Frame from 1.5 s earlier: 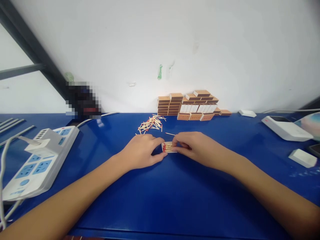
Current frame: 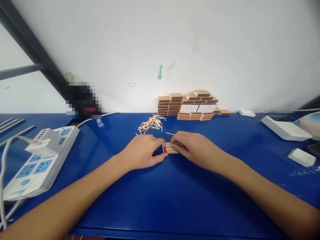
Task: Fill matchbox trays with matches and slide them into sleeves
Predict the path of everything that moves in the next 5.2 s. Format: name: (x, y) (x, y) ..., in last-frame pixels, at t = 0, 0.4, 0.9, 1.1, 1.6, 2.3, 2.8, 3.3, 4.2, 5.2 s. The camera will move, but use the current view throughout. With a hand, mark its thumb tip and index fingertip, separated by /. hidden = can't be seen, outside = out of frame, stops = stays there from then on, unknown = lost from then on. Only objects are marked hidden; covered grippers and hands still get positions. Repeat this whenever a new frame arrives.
matchbox tray with red-tipped matches: (170, 148) (170, 147) (167, 144) (173, 151) (164, 141) (164, 141) (164, 140) (167, 144) (171, 150) (168, 145)
wooden match: (170, 134) (169, 133) (167, 140) hidden hidden hidden hidden hidden hidden hidden
wooden match: hidden hidden hidden hidden hidden (160, 118) (169, 129) (166, 142) hidden hidden
left hand: (166, 154)/(164, 145) (165, 153)/(164, 143) (163, 150)/(162, 142) (168, 157)/(167, 148) (161, 146)/(157, 141) (161, 147)/(159, 141) (161, 146)/(158, 140) (163, 150)/(161, 143) (166, 155)/(165, 147) (163, 151)/(162, 144)
right hand: (174, 145)/(174, 148) (175, 135)/(176, 136) (172, 138)/(173, 141) (167, 126)/(171, 130) (170, 130)/(171, 132) (164, 118)/(166, 121) (172, 130)/(176, 134) (170, 141)/(173, 144) (171, 134)/(174, 136) (165, 128)/(168, 130)

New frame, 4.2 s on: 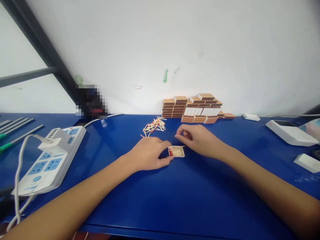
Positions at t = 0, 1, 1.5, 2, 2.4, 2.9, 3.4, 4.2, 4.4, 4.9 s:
matchbox tray with red-tipped matches: (176, 151) (173, 147) (171, 146) (173, 147) (176, 150) (175, 146) (173, 144) (170, 144) (171, 145) (174, 147)
wooden match: hidden hidden (167, 126) (182, 139) (179, 141) (175, 142) hidden hidden hidden hidden
left hand: (171, 157)/(170, 148) (168, 152)/(167, 145) (167, 151)/(165, 145) (169, 152)/(168, 144) (170, 155)/(170, 146) (171, 152)/(169, 144) (170, 151)/(168, 144) (167, 149)/(165, 143) (167, 151)/(165, 144) (169, 151)/(167, 145)
right hand: (176, 136)/(178, 138) (170, 130)/(172, 132) (170, 128)/(174, 130) (185, 140)/(189, 143) (180, 143)/(175, 138) (179, 139)/(179, 141) (177, 131)/(177, 132) (175, 136)/(177, 139) (175, 141)/(176, 144) (174, 131)/(177, 133)

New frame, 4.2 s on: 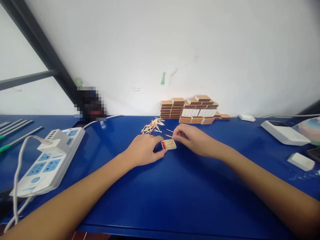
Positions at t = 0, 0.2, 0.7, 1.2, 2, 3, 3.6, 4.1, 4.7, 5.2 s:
matchbox tray with red-tipped matches: (169, 145) (170, 146) (172, 148) (174, 152) (170, 147) (168, 145) (168, 145) (170, 146) stops
small bunch of matches: hidden hidden hidden hidden hidden (159, 122) (163, 127) (179, 136) hidden hidden
left hand: (166, 150)/(164, 144) (166, 151)/(164, 145) (167, 152)/(166, 146) (170, 157)/(168, 151) (167, 152)/(164, 148) (165, 150)/(163, 145) (165, 150)/(162, 145) (167, 151)/(166, 145) stops
right hand: (173, 137)/(176, 140) (173, 142)/(175, 145) (173, 132)/(176, 135) (166, 133)/(167, 134) (173, 143)/(174, 146) (162, 122)/(164, 125) (166, 127)/(168, 130) (185, 134)/(185, 137) (178, 142)/(179, 144) (176, 148)/(176, 150)

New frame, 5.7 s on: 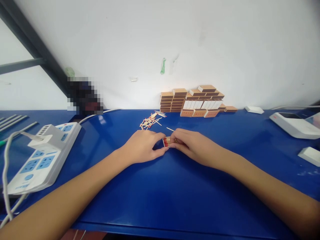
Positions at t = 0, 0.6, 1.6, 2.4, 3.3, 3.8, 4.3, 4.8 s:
left hand: (166, 148)/(165, 141) (166, 149)/(165, 141) (161, 143)/(161, 136) (168, 151)/(166, 143) (166, 147)/(166, 140) stops
right hand: (172, 144)/(175, 147) (176, 139)/(176, 141) (185, 133)/(186, 133) (175, 140)/(178, 142) (184, 131)/(187, 134) (178, 136)/(177, 138) (174, 138)/(176, 140) (175, 140)/(176, 145)

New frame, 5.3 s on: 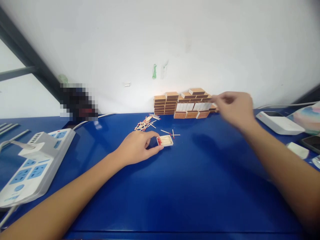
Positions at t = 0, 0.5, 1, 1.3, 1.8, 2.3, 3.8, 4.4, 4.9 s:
matchbox tray with red-tipped matches: (165, 141) (163, 140) (162, 133) (162, 133) (163, 130) (162, 128) hidden hidden hidden
orange-brown matchbox sleeve: (222, 109) (223, 108) (177, 126) (174, 128) (175, 125) (174, 125) (161, 93) stops
white matchbox tray: (298, 150) (298, 150) (298, 150) (298, 150) (298, 150) (298, 150) (298, 150) (298, 150) (277, 140)
left hand: (162, 148)/(160, 142) (160, 146)/(159, 140) (159, 140)/(158, 133) (160, 140)/(159, 131) (160, 138)/(158, 126) (160, 135)/(158, 123) (157, 96)/(153, 92) (150, 130)/(151, 126) (157, 138)/(156, 136)
right hand: (213, 102)/(213, 107) (226, 104)/(230, 107) (181, 121)/(187, 130) (177, 124)/(182, 133) (179, 123)/(182, 123) (179, 123)/(179, 122) (184, 125)/(183, 130) (255, 110)/(264, 115) (246, 134)/(257, 130)

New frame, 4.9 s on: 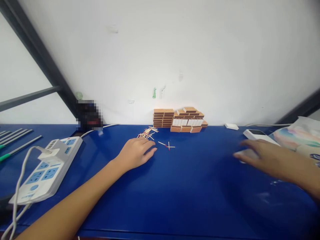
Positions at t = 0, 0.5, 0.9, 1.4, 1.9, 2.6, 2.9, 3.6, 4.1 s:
white matchbox tray: (247, 155) (109, 163) (112, 173) (156, 162) (157, 161) (159, 157) (160, 157) (159, 157) (157, 154)
wooden match: (170, 147) (170, 147) (170, 147) (170, 147) (171, 147) (172, 149) (160, 157) hidden hidden
left hand: (155, 149)/(154, 147) (157, 148)/(156, 146) (123, 170)/(117, 155) (149, 158)/(152, 150) (153, 167)/(151, 160) (154, 162)/(154, 155) (155, 163)/(154, 157) (156, 163)/(155, 157) (154, 159)/(152, 154)
right hand: (230, 149)/(239, 146) (170, 149)/(169, 152) (179, 142)/(178, 145) (179, 142)/(179, 144) (175, 146)/(177, 149) (176, 146)/(178, 150) (166, 155)/(167, 158) (165, 139)/(157, 144) (165, 142)/(166, 144)

